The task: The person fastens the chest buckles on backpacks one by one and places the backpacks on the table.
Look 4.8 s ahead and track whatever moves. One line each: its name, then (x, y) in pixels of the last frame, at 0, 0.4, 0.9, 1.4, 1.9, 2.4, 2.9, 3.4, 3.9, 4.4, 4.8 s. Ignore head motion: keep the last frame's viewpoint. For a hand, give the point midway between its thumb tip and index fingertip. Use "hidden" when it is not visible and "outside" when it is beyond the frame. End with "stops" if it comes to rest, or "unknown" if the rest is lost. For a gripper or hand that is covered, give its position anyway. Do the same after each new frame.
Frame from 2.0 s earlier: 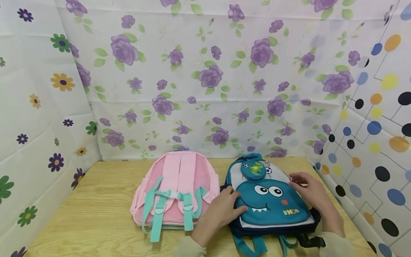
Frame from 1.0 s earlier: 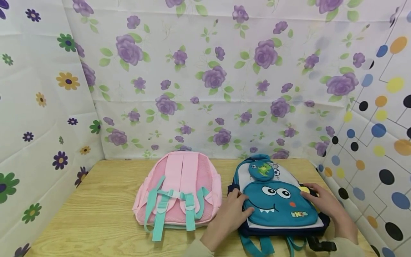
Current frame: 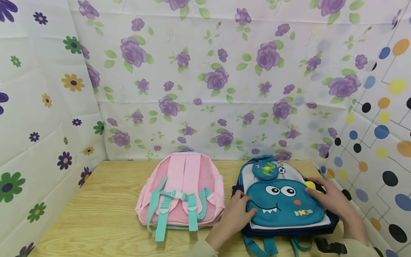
blue dinosaur backpack: (281, 198) (286, 197) (289, 195) (292, 193) (297, 191) (299, 188) (299, 185) (301, 184) (300, 183) (296, 182) (294, 181)
left hand: (250, 202) (251, 201) (255, 201) (258, 201) (263, 200) (267, 200) (270, 200) (274, 199) stops
right hand: (301, 181) (303, 178) (306, 176) (308, 170) (310, 166) (308, 160) (303, 156) (299, 153) (295, 152) (287, 150) (280, 149)

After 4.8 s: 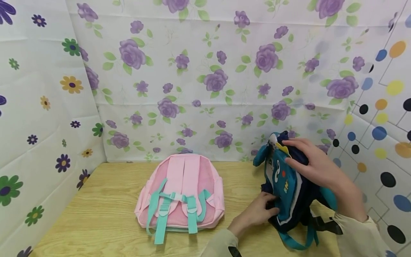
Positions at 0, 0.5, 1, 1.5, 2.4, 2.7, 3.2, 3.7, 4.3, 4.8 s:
blue dinosaur backpack: (293, 183) (290, 182) (286, 183) (282, 183) (271, 183) (267, 183) (261, 183) (257, 183) stops
left hand: (274, 200) (267, 192) (263, 181) (259, 177) (247, 167) (242, 167) (233, 167) (228, 165) (226, 165) (222, 164)
right hand: (279, 150) (272, 150) (268, 151) (264, 150) (250, 153) (244, 157) (238, 161) (232, 166) (237, 167) (255, 164)

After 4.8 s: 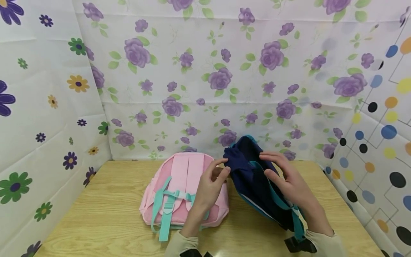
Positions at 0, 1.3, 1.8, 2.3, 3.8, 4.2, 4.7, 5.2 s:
blue dinosaur backpack: (259, 183) (259, 188) (263, 192) (267, 192) (276, 196) stops
left hand: (226, 163) (219, 169) (225, 177) (231, 187) (238, 199) (252, 191) (268, 187) (278, 184)
right hand: (259, 163) (283, 178) (283, 190) (288, 191) (294, 190) (296, 188) (295, 189) (293, 190)

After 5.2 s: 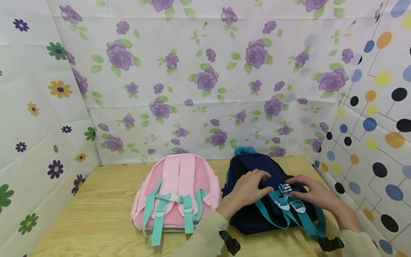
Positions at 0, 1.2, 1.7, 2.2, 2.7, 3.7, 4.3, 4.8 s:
left hand: (268, 181) (280, 187) (279, 187) (269, 187) (259, 190) (258, 193) (252, 185) (255, 185)
right hand: (282, 186) (279, 192) (280, 193) (281, 192) (279, 190) (273, 194) (271, 183) (268, 184)

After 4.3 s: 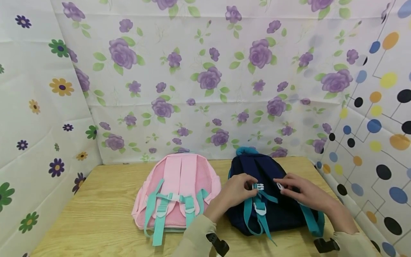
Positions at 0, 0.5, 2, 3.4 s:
left hand: (254, 185) (257, 186) (265, 190) (235, 180)
right hand: (274, 184) (271, 185) (268, 188) (268, 190)

